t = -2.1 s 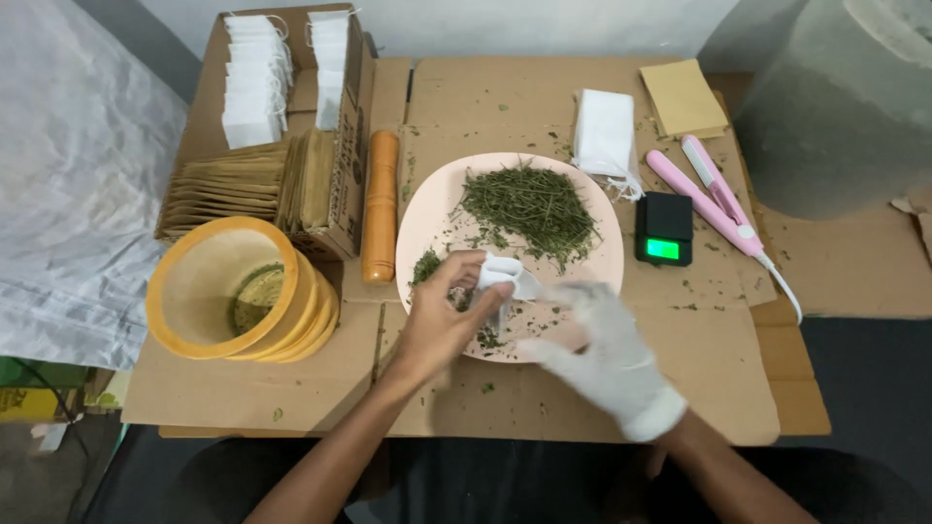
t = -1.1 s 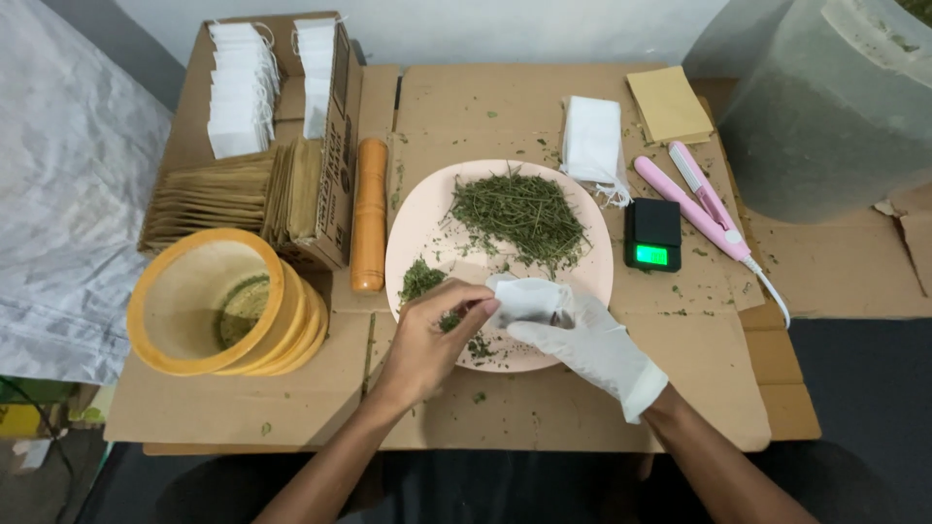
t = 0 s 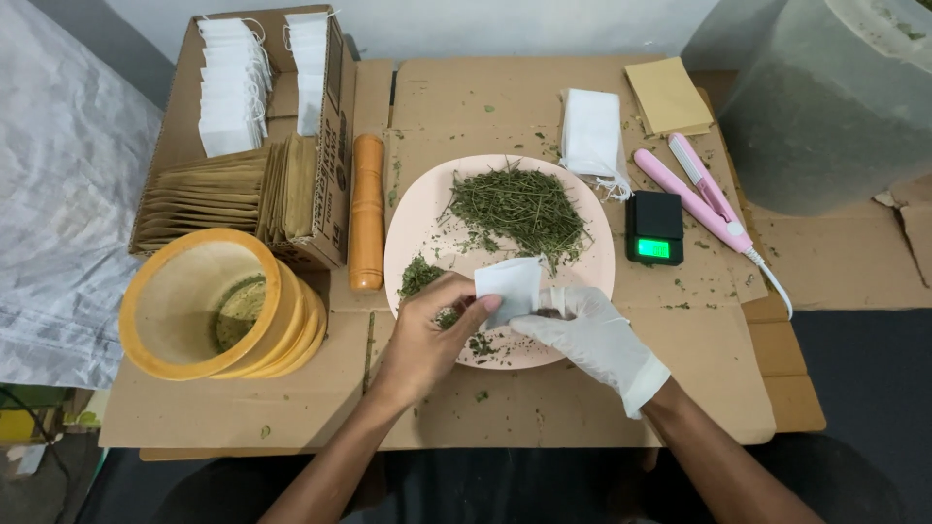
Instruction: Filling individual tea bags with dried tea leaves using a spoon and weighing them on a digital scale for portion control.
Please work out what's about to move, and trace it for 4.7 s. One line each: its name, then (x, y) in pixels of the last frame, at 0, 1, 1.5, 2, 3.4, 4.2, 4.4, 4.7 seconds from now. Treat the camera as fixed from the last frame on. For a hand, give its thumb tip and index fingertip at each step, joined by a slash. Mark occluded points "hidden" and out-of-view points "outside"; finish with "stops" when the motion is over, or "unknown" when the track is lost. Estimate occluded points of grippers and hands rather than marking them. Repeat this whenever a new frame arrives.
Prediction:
white tea bag filled with leaves: (508, 290) (533, 290) (522, 292) (530, 302) (531, 326) (658, 220) stops
left hand: (497, 304)/(503, 294) (504, 321)/(504, 298) (503, 319)/(501, 303) (499, 322)/(501, 305) (509, 339)/(512, 336) (495, 327)/(501, 323) (489, 319)/(497, 314) (473, 316)/(482, 302)
right hand: (506, 329)/(504, 307) (512, 309)/(509, 289) (507, 313)/(509, 286) (495, 333)/(497, 295) (539, 291)/(545, 271) (689, 188)/(706, 171) (736, 182)/(775, 167) (703, 223)/(716, 213)

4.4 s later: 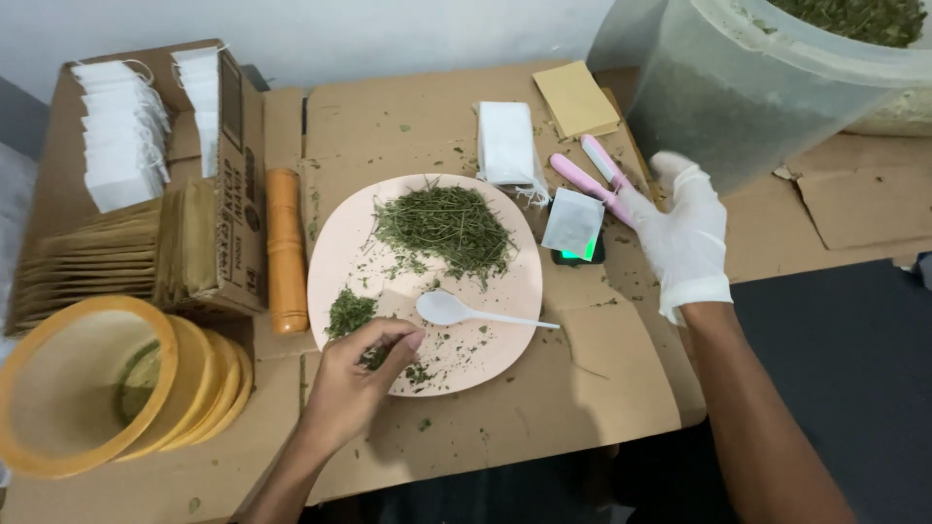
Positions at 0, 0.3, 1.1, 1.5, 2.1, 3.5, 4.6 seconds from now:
white tea bag filled with leaves: (572, 223) (572, 223) (579, 216) (573, 208) (391, 307) (127, 183) (91, 186)
left hand: (416, 346)/(426, 338) (401, 344)/(408, 328) (394, 338)/(399, 327) (412, 340)/(418, 327) (381, 282)/(380, 266) (94, 177)/(88, 171) (463, 204)/(460, 192)
right hand: (633, 179)/(667, 162) (615, 220)/(624, 209) (608, 204)/(621, 202) (583, 195)/(603, 166) (396, 281)/(399, 250) (140, 191)/(144, 168) (522, 214)/(519, 202)

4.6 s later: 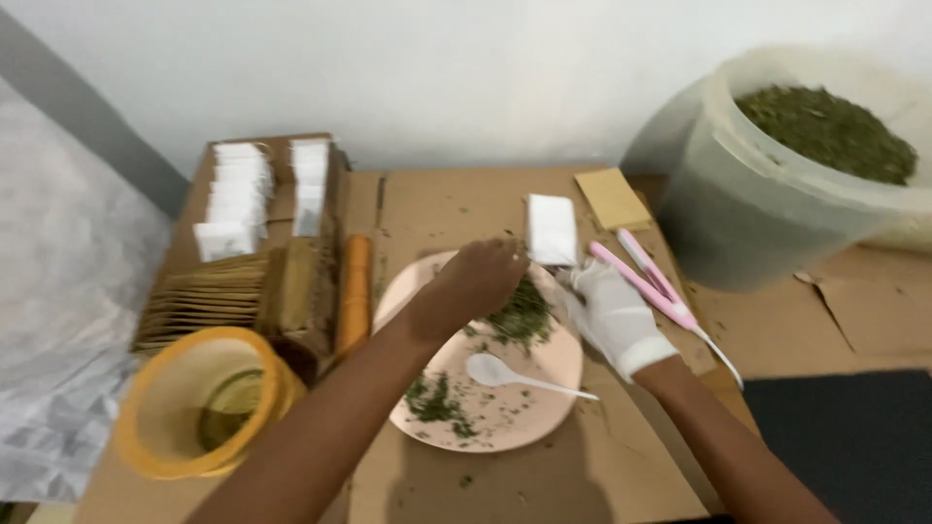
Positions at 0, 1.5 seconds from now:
empty white drawstring tea bag: (552, 229) (568, 310)
left hand: (510, 283)/(508, 272) (547, 252)/(562, 269)
right hand: (563, 296)/(561, 285) (592, 292)/(580, 280)

